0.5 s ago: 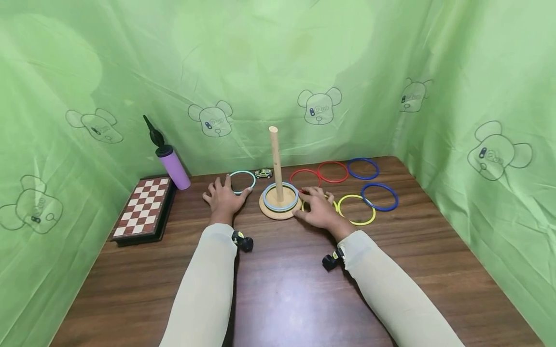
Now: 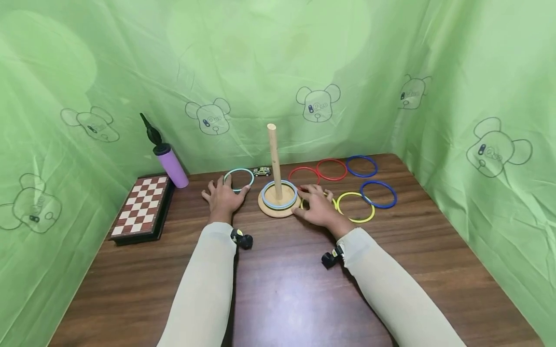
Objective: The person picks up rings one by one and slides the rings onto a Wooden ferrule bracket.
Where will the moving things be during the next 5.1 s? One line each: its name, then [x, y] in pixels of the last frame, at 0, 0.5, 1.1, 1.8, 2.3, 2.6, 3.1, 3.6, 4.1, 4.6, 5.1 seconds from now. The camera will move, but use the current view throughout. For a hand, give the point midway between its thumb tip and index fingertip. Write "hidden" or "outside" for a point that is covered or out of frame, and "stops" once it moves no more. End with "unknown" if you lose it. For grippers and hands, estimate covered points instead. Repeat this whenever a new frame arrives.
mint green plastic ring: [239, 179] [239, 181] [237, 181] [238, 180] [238, 174] [238, 171] [237, 162] [236, 139] [256, 124] [271, 148] [275, 172]
left hand: [236, 180] [236, 182] [235, 181] [235, 181] [235, 176] [234, 171] [231, 162] [232, 140] [250, 126] [267, 151] [271, 176]

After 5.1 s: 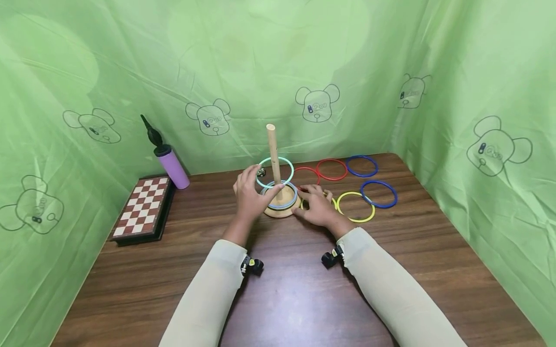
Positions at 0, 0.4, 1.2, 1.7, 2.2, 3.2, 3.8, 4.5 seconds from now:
mint green plastic ring: [275, 173] [276, 182] [279, 190] stops
left hand: [271, 176] [272, 186] [275, 192] [274, 194] [275, 195] [274, 195] [270, 196] [266, 202]
right hand: [294, 199] [293, 199] [294, 199] [294, 200] [293, 200] [294, 199] [294, 199] [308, 201]

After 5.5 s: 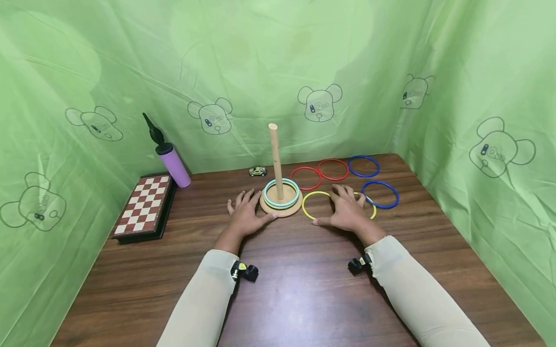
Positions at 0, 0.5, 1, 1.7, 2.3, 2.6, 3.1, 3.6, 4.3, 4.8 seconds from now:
yellow plastic ring: [320, 205] [320, 205] [322, 200] [323, 180] [318, 144] [308, 128] [284, 125] [278, 153] [279, 178] [279, 187]
right hand: [321, 208] [322, 208] [325, 202] [325, 183] [319, 146] [311, 130] [285, 127] [279, 153] [280, 178] [281, 187]

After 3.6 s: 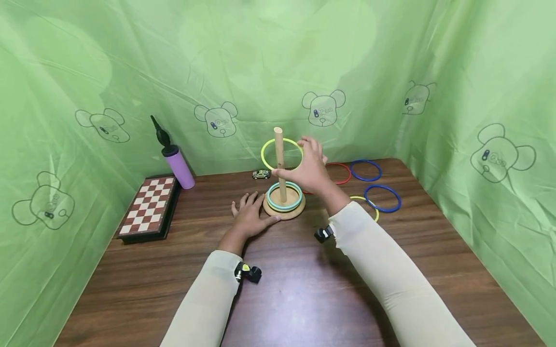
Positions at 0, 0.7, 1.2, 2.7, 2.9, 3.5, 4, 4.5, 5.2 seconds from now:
yellow plastic ring: [282, 155] [283, 180] [283, 189] stops
right hand: [284, 156] [284, 181] [285, 190] [286, 191] [286, 191] [301, 193] [324, 196] [345, 204] [353, 210]

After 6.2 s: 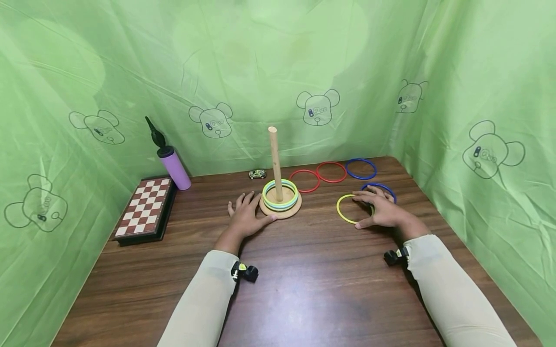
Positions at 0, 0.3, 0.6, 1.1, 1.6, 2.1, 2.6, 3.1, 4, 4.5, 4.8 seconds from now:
yellow plastic ring: [355, 209] [352, 209] [347, 210] [342, 210] [337, 203] [331, 189] [320, 162] [305, 139] [277, 154] [277, 177] [277, 185]
right hand: [354, 213] [351, 211] [347, 211] [341, 211] [335, 204] [329, 189] [317, 162] [302, 138] [276, 149] [276, 173] [276, 180]

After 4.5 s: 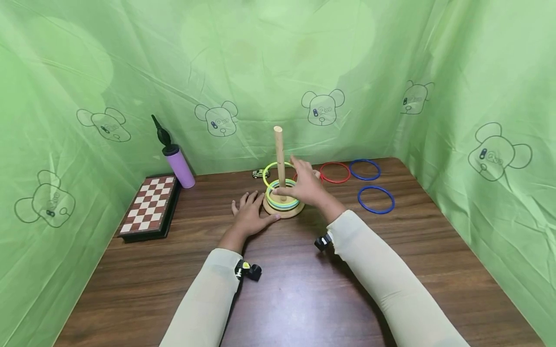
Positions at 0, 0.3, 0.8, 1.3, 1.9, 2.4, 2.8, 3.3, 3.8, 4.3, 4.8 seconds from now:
yellow plastic ring: [281, 176] [281, 184] [283, 188] stops
right hand: [280, 172] [280, 180] [281, 186] [282, 187] [281, 188] [292, 184] [304, 176] [320, 178] [345, 186] [365, 193] [374, 197]

